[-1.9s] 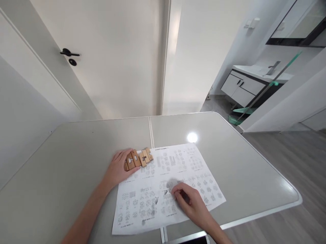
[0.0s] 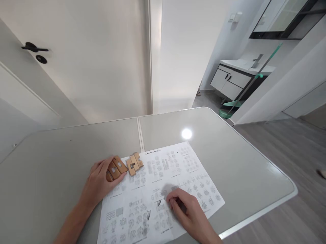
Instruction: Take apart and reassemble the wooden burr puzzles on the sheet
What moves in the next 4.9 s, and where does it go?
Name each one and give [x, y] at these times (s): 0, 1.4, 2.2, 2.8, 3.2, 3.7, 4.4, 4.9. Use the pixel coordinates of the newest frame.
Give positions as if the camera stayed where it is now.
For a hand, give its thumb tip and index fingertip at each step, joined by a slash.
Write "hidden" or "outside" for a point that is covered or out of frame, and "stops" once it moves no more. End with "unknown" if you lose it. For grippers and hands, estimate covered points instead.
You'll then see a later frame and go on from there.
dark wooden slotted cross puzzle: [116, 169] [114, 169] [173, 160] [173, 158] [174, 156] [172, 158] [174, 157] [172, 160]
left hand: [122, 172]/[116, 157] [121, 173]/[112, 156] [178, 171]/[172, 147] [170, 161]/[165, 156] [164, 157]/[164, 160] [165, 155]/[167, 158] [167, 159]/[171, 159] [167, 160]/[169, 161]
right hand: [172, 200]/[168, 204] [174, 198]/[170, 204] [173, 144]/[166, 151] [174, 146]/[169, 143] [173, 143]/[169, 144] [174, 143]/[170, 145] [181, 140]/[173, 142] [176, 144]/[168, 146]

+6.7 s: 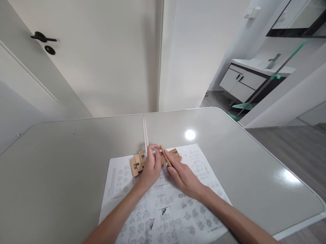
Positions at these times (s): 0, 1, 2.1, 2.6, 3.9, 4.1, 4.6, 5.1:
dark wooden slotted cross puzzle: [166, 157] [163, 158] [172, 152] [171, 152] [163, 144] [165, 145] [168, 147] [172, 151]
left hand: [160, 150]/[160, 151] [154, 150]/[155, 152] [169, 154]/[171, 162] [169, 153]/[172, 161] [163, 148]/[166, 154] [166, 149]/[169, 155] [168, 151]/[170, 158] [172, 157]/[171, 168]
right hand: [171, 167]/[164, 150] [167, 171]/[162, 154] [180, 159]/[178, 158] [179, 160]/[177, 160] [175, 161]/[181, 145] [184, 153]/[183, 142] [182, 156]/[180, 144] [176, 163]/[177, 146]

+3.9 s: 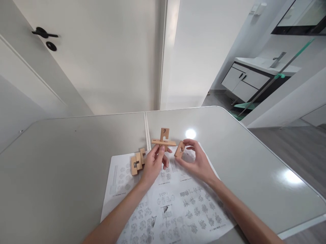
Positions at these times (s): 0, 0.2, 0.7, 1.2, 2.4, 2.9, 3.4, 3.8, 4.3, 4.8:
dark wooden slotted cross puzzle: [165, 142] [167, 143] [169, 145] [174, 149] [193, 139] [192, 142] stops
light wooden notched burr puzzle: [138, 162] [138, 162] [138, 162] [138, 162] [138, 162] [138, 162] [138, 162] [138, 162] [141, 163] [159, 178]
left hand: [165, 146]/[168, 152] [168, 147]/[171, 153] [170, 149]/[172, 155] [174, 155]/[173, 166] [181, 166]/[182, 172] [181, 167]/[183, 173] [179, 168]/[177, 176] [159, 163]/[156, 150] [148, 169]/[144, 154] [164, 196]/[162, 168]
right hand: [177, 158]/[183, 143] [186, 151]/[185, 140] [184, 154]/[182, 142] [178, 161]/[179, 144] [191, 142]/[196, 136] [192, 142]/[198, 136] [181, 159]/[177, 161] [175, 160]/[174, 165] stops

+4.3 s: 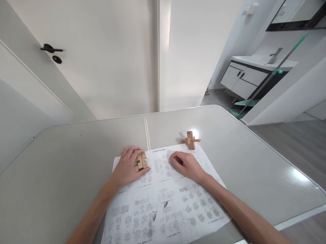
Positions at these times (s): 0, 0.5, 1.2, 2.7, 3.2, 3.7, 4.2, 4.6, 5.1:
light wooden notched burr puzzle: [141, 162] [158, 175] [157, 172] [155, 173] [157, 177] [157, 172] [156, 172] [156, 172] [156, 176]
left hand: [149, 168]/[145, 154] [165, 192]/[161, 166] [147, 179]/[142, 161] [167, 184]/[162, 165] [171, 190]/[165, 168] [167, 185]/[160, 165] [166, 189]/[160, 164] [153, 168]/[159, 166] [154, 169]/[158, 173]
right hand: [174, 159]/[173, 164] [173, 160]/[172, 164] [165, 178]/[166, 176] [163, 182]/[162, 172] [159, 185]/[157, 178] [165, 176]/[162, 170] [166, 173]/[164, 169] [166, 174]/[164, 172] [164, 179]/[164, 176]

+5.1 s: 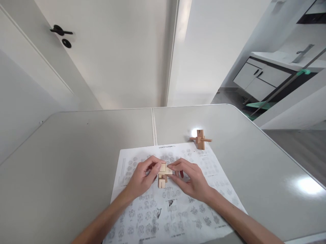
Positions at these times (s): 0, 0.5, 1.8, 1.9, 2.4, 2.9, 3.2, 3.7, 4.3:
light wooden notched burr puzzle: [163, 173] [163, 169] [155, 157] [156, 158] [163, 165] [164, 166] [163, 167] [164, 168] [166, 169]
left hand: [161, 164]/[164, 169] [171, 185]/[166, 164] [163, 165]/[156, 151] [164, 166]/[157, 151] [170, 178]/[165, 159] [171, 180]/[166, 160] [172, 186]/[163, 163] [174, 186]/[163, 165] [174, 184]/[168, 166]
right hand: [171, 176]/[171, 173] [173, 171]/[171, 167] [166, 181]/[164, 162] [167, 177]/[167, 158] [172, 173]/[170, 159] [173, 171]/[170, 162] [174, 169]/[170, 162] [174, 172]/[169, 164] [173, 173]/[164, 167]

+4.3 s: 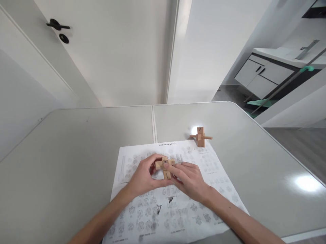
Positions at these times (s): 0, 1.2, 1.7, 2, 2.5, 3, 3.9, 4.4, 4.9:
light wooden notched burr puzzle: [165, 167] [166, 167] [184, 140] [187, 139] stops
left hand: [173, 182]/[168, 163] [170, 177]/[171, 156] [162, 163]/[161, 151] [162, 162]/[163, 154] [162, 161]/[164, 158] [163, 161]/[165, 164] stops
right hand: [173, 171]/[164, 165] [173, 161]/[172, 169] [186, 145]/[187, 144] [191, 143]/[191, 142] [181, 147]/[181, 154] [176, 153]/[177, 159] stops

